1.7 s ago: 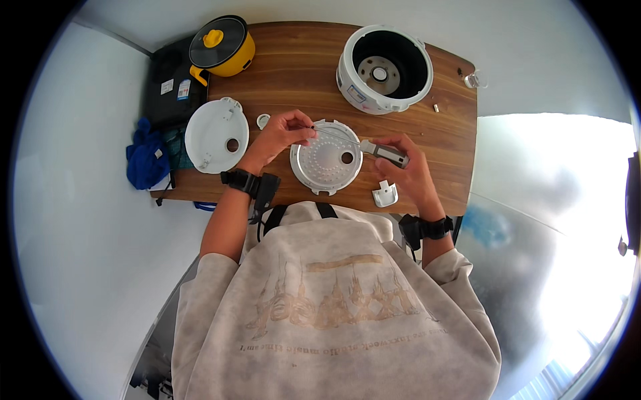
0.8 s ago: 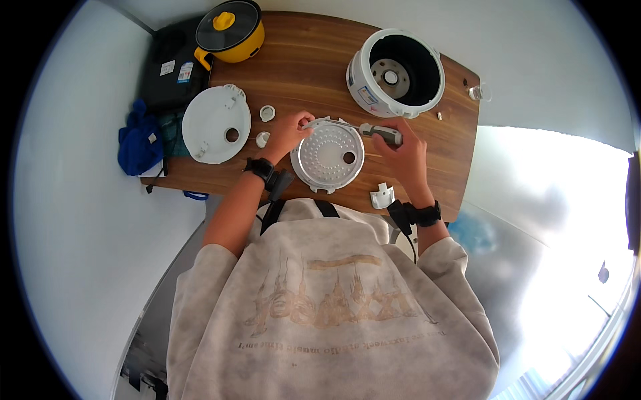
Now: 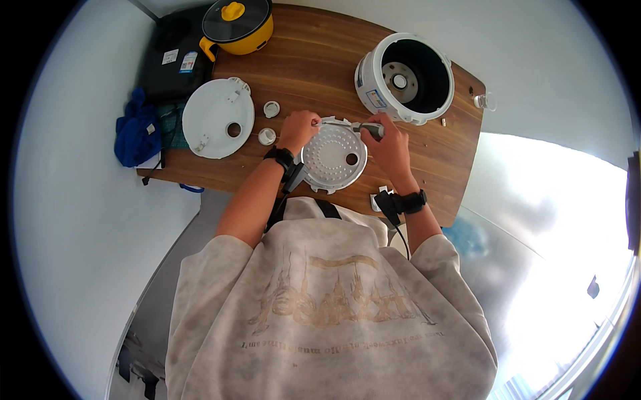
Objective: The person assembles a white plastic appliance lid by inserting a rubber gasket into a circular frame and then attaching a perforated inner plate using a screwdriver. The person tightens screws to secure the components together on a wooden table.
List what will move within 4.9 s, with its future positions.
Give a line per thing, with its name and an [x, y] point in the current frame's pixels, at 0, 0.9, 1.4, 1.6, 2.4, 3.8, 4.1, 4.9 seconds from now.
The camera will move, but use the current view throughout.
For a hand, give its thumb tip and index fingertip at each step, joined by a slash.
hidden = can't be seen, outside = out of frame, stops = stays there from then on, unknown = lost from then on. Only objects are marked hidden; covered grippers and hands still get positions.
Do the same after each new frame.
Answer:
gray and white screwdriver: [362, 127] [358, 127] [352, 126] [352, 125] [345, 120] [351, 120] [355, 121] [361, 120]
right hand: [364, 130]/[371, 122] [358, 130]/[365, 122] [353, 130]/[359, 120] [353, 130]/[358, 120] [340, 126]/[347, 114] [345, 124]/[354, 113] [350, 124]/[360, 114] [359, 121]/[369, 114]

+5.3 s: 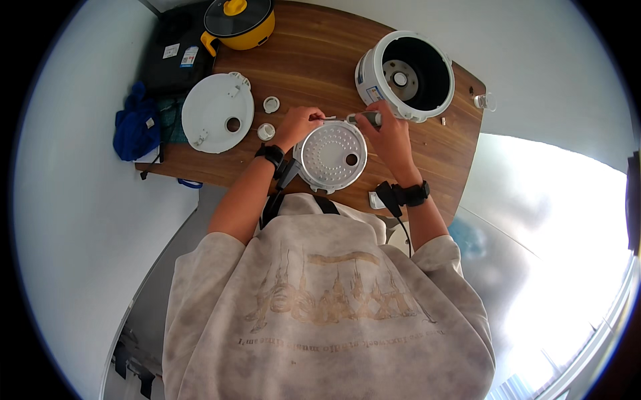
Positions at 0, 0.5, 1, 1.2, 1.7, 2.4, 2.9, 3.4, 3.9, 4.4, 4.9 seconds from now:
gray and white screwdriver: [362, 118] [363, 116] [359, 117] [359, 118] [358, 119] [354, 119] [352, 119] [349, 120] [345, 119] stops
right hand: [358, 119]/[369, 111] [362, 116]/[374, 111] [357, 119]/[368, 111] [356, 119]/[368, 111] [353, 119]/[365, 111] [349, 119]/[361, 113] [347, 119]/[360, 113] [341, 122]/[356, 115] [336, 121]/[352, 113] [339, 120]/[355, 114] [344, 128]/[351, 114]

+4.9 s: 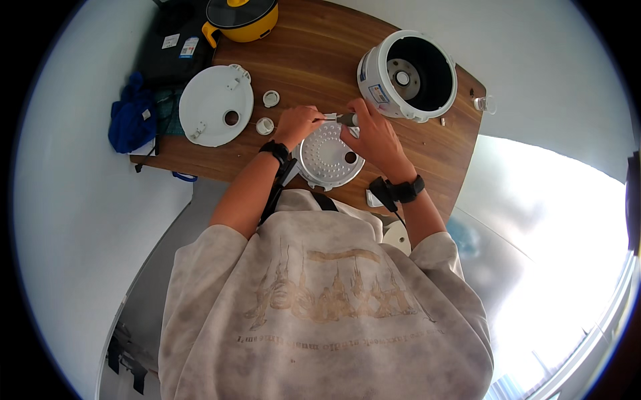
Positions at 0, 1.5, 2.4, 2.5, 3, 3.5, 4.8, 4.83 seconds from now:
gray and white screwdriver: [346, 119] [335, 119] [330, 118] [329, 120] [341, 122] [335, 113] stops
left hand: [321, 122]/[323, 120] [320, 119]/[322, 118] [307, 138]/[307, 123] [307, 138]/[308, 122] [311, 140]/[314, 123] stops
right hand: [345, 125]/[353, 111] [348, 133]/[341, 118] [337, 120]/[338, 108] [341, 127]/[338, 114] [343, 130]/[355, 119] [342, 118]/[345, 110] [338, 112]/[341, 108] [340, 112]/[343, 108]

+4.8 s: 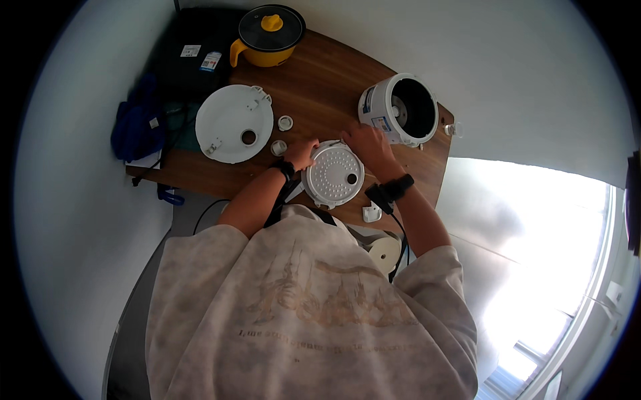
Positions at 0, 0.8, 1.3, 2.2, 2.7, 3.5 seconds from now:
gray and white screwdriver: [342, 139] [352, 139] [344, 143] [354, 137] [363, 140] [356, 141]
right hand: [349, 138]/[352, 135] [355, 142]/[359, 130] [347, 145]/[356, 143] [353, 138]/[361, 133] [362, 142]/[366, 139] [353, 142]/[358, 137]

